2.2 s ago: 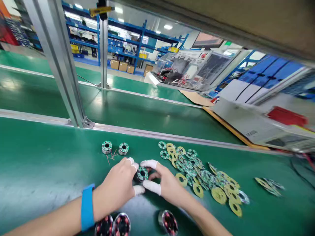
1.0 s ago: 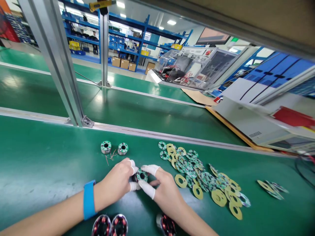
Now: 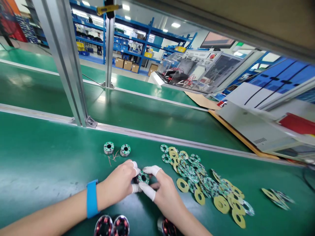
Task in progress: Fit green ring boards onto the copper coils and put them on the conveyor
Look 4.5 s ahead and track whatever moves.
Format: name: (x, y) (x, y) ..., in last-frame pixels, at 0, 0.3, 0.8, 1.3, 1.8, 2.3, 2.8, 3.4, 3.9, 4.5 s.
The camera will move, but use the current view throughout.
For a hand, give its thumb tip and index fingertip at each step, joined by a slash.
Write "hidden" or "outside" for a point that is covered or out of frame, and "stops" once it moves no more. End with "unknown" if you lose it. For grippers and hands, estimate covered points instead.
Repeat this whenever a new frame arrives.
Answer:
copper coil with green ring board: (143, 178) (129, 178) (78, 158) stops
copper coil: (168, 227) (168, 227) (157, 209) (150, 193) (149, 195) (147, 191) (148, 191) (148, 191) (148, 192) (149, 195)
green ring board: hidden hidden hidden hidden hidden hidden (177, 181) (171, 197) (167, 194) (167, 194)
left hand: (142, 188)/(138, 182) (126, 188)/(123, 180) (81, 157)/(72, 157) (148, 210)/(154, 189) (148, 204)/(150, 193) (146, 199)/(150, 190) (133, 188)/(150, 179) (148, 202)/(154, 189) (150, 203)/(148, 195) (150, 204)/(149, 194)
right hand: (142, 183)/(140, 175) (157, 186)/(152, 181) (163, 219)/(148, 200) (151, 201)/(149, 189) (167, 225)/(150, 208) (163, 220)/(155, 205) (181, 186)/(171, 180) (167, 199)/(165, 202) (160, 202)/(154, 199) (161, 209)/(155, 215)

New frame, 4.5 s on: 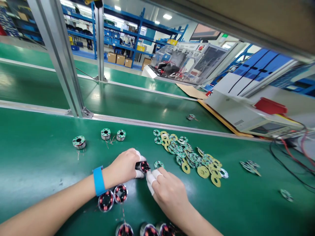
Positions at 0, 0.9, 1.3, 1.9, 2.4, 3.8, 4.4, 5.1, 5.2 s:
copper coil: (144, 167) (141, 162) stops
green ring board: (159, 165) (159, 165) (149, 158) (158, 153) (142, 160) (143, 159) (143, 161) stops
left hand: (145, 175)/(144, 168) (145, 169)/(143, 153) (146, 157)/(144, 154) (147, 176)/(142, 159) (147, 168)/(135, 162) (147, 168)/(136, 163) stops
right hand: (153, 175)/(149, 181) (159, 171)/(159, 161) (152, 164)/(146, 147) (155, 159)/(154, 150) (141, 166)/(140, 155) (143, 164)/(138, 155) (144, 166)/(139, 158) stops

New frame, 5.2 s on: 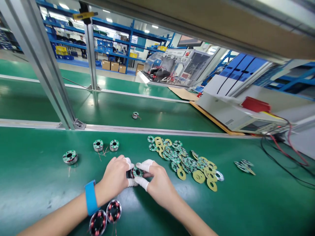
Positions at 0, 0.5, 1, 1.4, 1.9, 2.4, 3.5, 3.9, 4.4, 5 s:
copper coil: (134, 174) (135, 174) (134, 173) (133, 174) (134, 175) (101, 176) (76, 169) stops
green ring board: (138, 172) (138, 172) (136, 171) (136, 170) (136, 173) (101, 174) (76, 167) stops
copper coil: hidden hidden hidden hidden hidden (153, 213) (131, 178) (126, 178) (129, 177) (131, 175)
left hand: (141, 179)/(131, 176) (142, 179)/(131, 177) (142, 181)/(131, 174) (141, 184)/(130, 175) (142, 182)/(130, 175) (92, 185)/(95, 175) (130, 185)/(140, 171) (132, 184)/(136, 179) (128, 179)/(133, 180) (129, 159)/(132, 157)
right hand: (138, 178)/(132, 170) (136, 179)/(132, 173) (137, 180)/(133, 167) (136, 176)/(133, 169) (137, 180)/(133, 168) outside/(137, 231) (133, 186)/(127, 172) (132, 180)/(124, 177) (129, 203)/(125, 194) (141, 152)/(139, 147)

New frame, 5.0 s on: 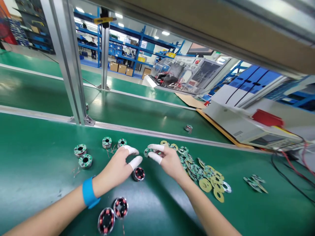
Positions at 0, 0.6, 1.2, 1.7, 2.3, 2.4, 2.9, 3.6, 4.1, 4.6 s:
green ring board: (148, 153) (144, 171) (140, 173) (141, 174) (143, 173) (142, 173) (139, 176) (140, 174) (141, 176) (142, 176)
left hand: (137, 158)/(140, 157) (144, 187)/(135, 173) (145, 181)/(133, 174) (143, 179)/(133, 175) (137, 179)/(138, 183) (140, 180)/(137, 187) (131, 173)/(141, 178) (143, 186)/(144, 170) (147, 188)/(144, 181) (147, 187)/(144, 181)
right hand: (148, 153)/(146, 148) (145, 177)/(141, 166) (142, 179)/(138, 167) (141, 179)/(137, 170) (142, 179)/(138, 168) (142, 179)/(138, 169) (158, 183)/(155, 184) (163, 212)/(153, 203) (148, 174)/(146, 177) (147, 174)/(146, 179)

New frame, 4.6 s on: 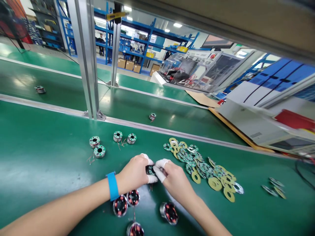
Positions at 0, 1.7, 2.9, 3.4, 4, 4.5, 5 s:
copper coil: (151, 170) (134, 145) stops
green ring board: (152, 170) (134, 143) stops
copper coil: (169, 212) (149, 167) (156, 170) (153, 166) stops
green ring board: hidden hidden (162, 163) (172, 157) (157, 166) (155, 166) (155, 165)
right hand: (156, 167)/(155, 173) (148, 183)/(151, 187) (161, 170)/(161, 150) (169, 163)/(168, 154) (157, 173)/(155, 162) (154, 171)/(153, 159) (154, 169)/(153, 160)

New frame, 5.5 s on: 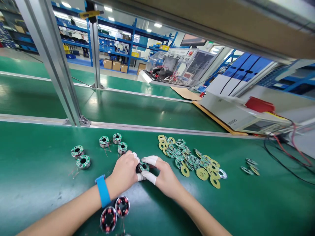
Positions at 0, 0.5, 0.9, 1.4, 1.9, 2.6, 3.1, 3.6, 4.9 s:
copper coil: (123, 148) (123, 148) (123, 148) (123, 148) (123, 148) (123, 148) (123, 148) (123, 148) (118, 117)
green ring board: (123, 146) (123, 146) (123, 146) (123, 146) (123, 146) (123, 146) (123, 146) (123, 146) (118, 116)
copper coil: (141, 168) (146, 169) (146, 169) (143, 168) (142, 170) (143, 169) (136, 157) (129, 145) (123, 116)
green ring board: (144, 167) (146, 167) (146, 167) (143, 167) (143, 168) (144, 168) (136, 155) (129, 142) (123, 115)
copper coil: (123, 206) (123, 206) (123, 206) (123, 206) (123, 206) (123, 206) (125, 205) (141, 173) (142, 170)
copper coil with green ring board: (104, 142) (104, 142) (104, 142) (104, 142) (104, 142) (104, 142) (104, 142) (104, 142) (116, 115)
copper coil with green ring board: (117, 138) (117, 138) (117, 138) (117, 138) (117, 138) (117, 138) (117, 138) (117, 138) (119, 113)
left hand: (143, 173)/(138, 169) (137, 172)/(144, 174) (141, 174)/(142, 180) (145, 171)/(146, 161) (149, 175)/(143, 172) (148, 174)/(143, 167) (131, 150)/(138, 143) (142, 180)/(151, 167) (115, 122)/(119, 116)
right hand: (144, 172)/(140, 162) (146, 172)/(141, 160) (145, 172)/(141, 161) (153, 163)/(149, 159) (148, 164)/(148, 167) (150, 164)/(148, 166) (127, 222)/(121, 197) (149, 180)/(141, 171) (120, 114)/(121, 110)

